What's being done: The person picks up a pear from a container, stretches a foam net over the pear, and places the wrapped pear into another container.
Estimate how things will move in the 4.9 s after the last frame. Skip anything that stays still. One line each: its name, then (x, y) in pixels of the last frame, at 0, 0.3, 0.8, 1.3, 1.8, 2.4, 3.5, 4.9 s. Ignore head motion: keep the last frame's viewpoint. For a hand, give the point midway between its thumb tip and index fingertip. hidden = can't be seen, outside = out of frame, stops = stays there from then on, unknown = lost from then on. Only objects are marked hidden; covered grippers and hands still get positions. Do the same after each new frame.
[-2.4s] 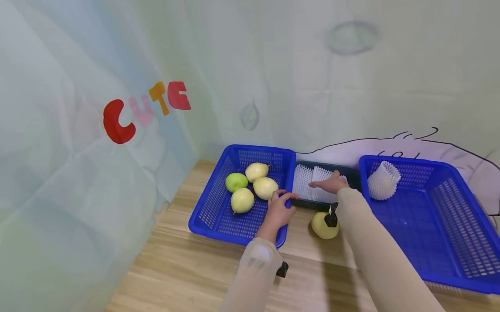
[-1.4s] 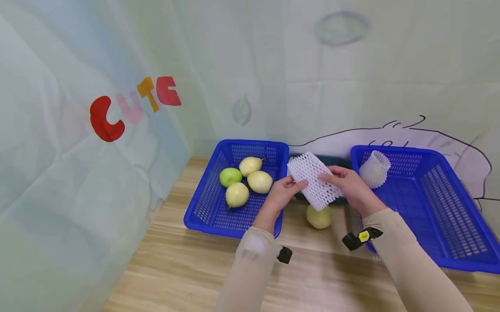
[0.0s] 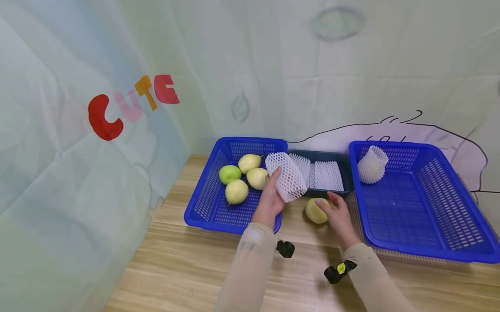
pale yellow pear: (317, 211) (318, 209) (322, 208) (320, 204) (311, 203) (304, 197) (304, 189) (302, 183)
white foam net sleeve: (287, 177) (287, 178) (286, 178) (280, 175) (284, 174) (288, 170) (300, 175) (301, 175)
left hand: (268, 167) (274, 168) (274, 169) (269, 169) (271, 169) (279, 172) (297, 183) (289, 177)
right hand: (313, 195) (309, 206) (312, 208) (314, 202) (306, 200) (298, 194) (300, 177) (303, 175)

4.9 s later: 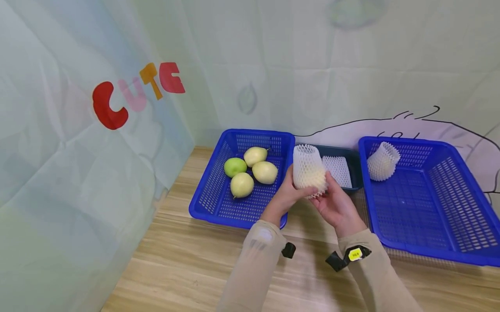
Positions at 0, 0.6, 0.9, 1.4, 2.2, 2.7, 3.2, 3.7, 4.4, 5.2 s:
pale yellow pear: (311, 179) (310, 175) (309, 174) (311, 174) (317, 168) (314, 166) (372, 139) (437, 158) (417, 171) (414, 173)
white foam net sleeve: (309, 171) (310, 168) (310, 167) (312, 168) (319, 163) (315, 161) (375, 135) (441, 155) (421, 167) (420, 170)
right hand: (311, 171) (309, 177) (316, 174) (303, 167) (308, 164) (305, 164) (361, 135) (428, 155) (412, 167) (424, 159)

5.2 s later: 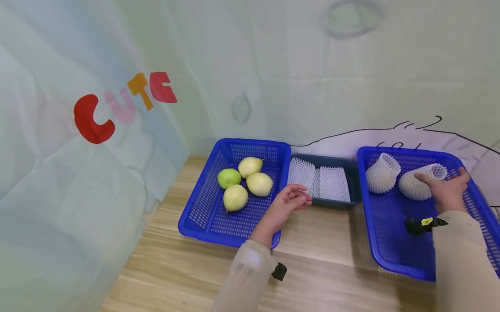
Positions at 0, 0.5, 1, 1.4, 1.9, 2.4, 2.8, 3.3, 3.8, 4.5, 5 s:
pale yellow pear: (235, 198) (235, 198) (235, 198) (235, 198) (239, 201) (239, 209) (240, 208) (248, 203) (262, 192) (295, 180) (314, 180)
left hand: (296, 193) (295, 192) (285, 174) (232, 173) (226, 197) (233, 203) (232, 207) (244, 198) (259, 189) (287, 173) (306, 172)
right hand: (426, 170) (369, 195) (353, 201) stops

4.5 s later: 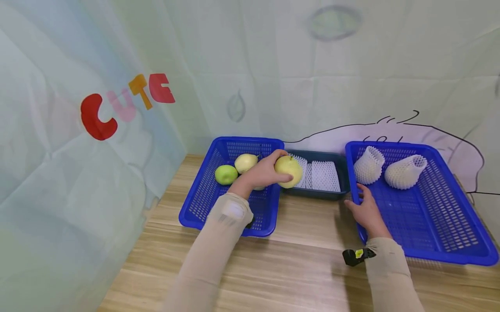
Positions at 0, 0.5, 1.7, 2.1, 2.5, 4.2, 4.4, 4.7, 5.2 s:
pale yellow pear: (288, 172) (306, 171) (315, 206) (315, 208) stops
left hand: (281, 166) (298, 164) (307, 200) (306, 203) (306, 203) (279, 189) stops

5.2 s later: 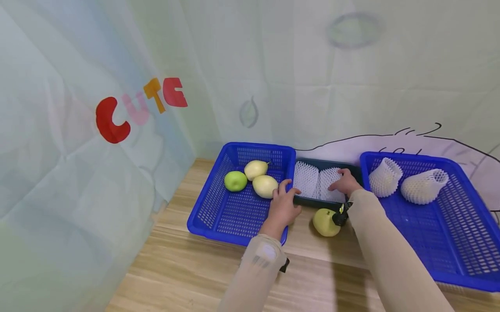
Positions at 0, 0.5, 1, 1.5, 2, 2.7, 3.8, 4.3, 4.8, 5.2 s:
pale yellow pear: (326, 223) (326, 223) (326, 223) (326, 223) (326, 223) (327, 221) (319, 216) (320, 206) (328, 195) (331, 192)
white foam net sleeve: (332, 185) (332, 173) (319, 193) (318, 194) (314, 190) (292, 186) (301, 184) (313, 176) (328, 180) (330, 182)
left hand: (290, 199) (295, 190) (306, 176) (300, 182) (301, 178) (280, 170) (286, 175) (301, 176) (317, 188) (320, 190)
right hand: (324, 178) (329, 164) (313, 178) (319, 188) (314, 179) (319, 208) (311, 214) (314, 205) (327, 189) (330, 181)

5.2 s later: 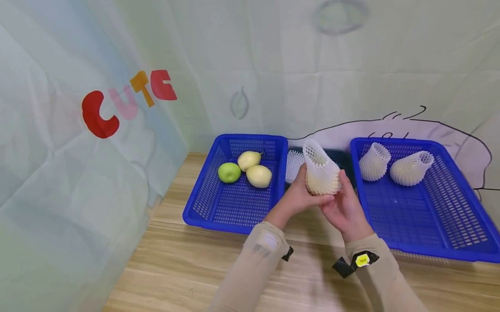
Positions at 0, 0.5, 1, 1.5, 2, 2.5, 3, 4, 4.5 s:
pale yellow pear: (323, 179) (320, 175) (322, 177) (319, 176) (318, 177) (332, 171) (392, 163) (378, 191) (378, 191)
white foam net sleeve: (321, 169) (320, 169) (321, 171) (319, 173) (319, 172) (333, 167) (395, 159) (378, 187) (379, 188)
left hand: (312, 178) (310, 173) (310, 176) (308, 175) (302, 174) (305, 172) (284, 181) (278, 187) (278, 187)
right hand: (322, 168) (320, 170) (323, 167) (321, 175) (317, 172) (321, 166) (373, 159) (362, 187) (361, 190)

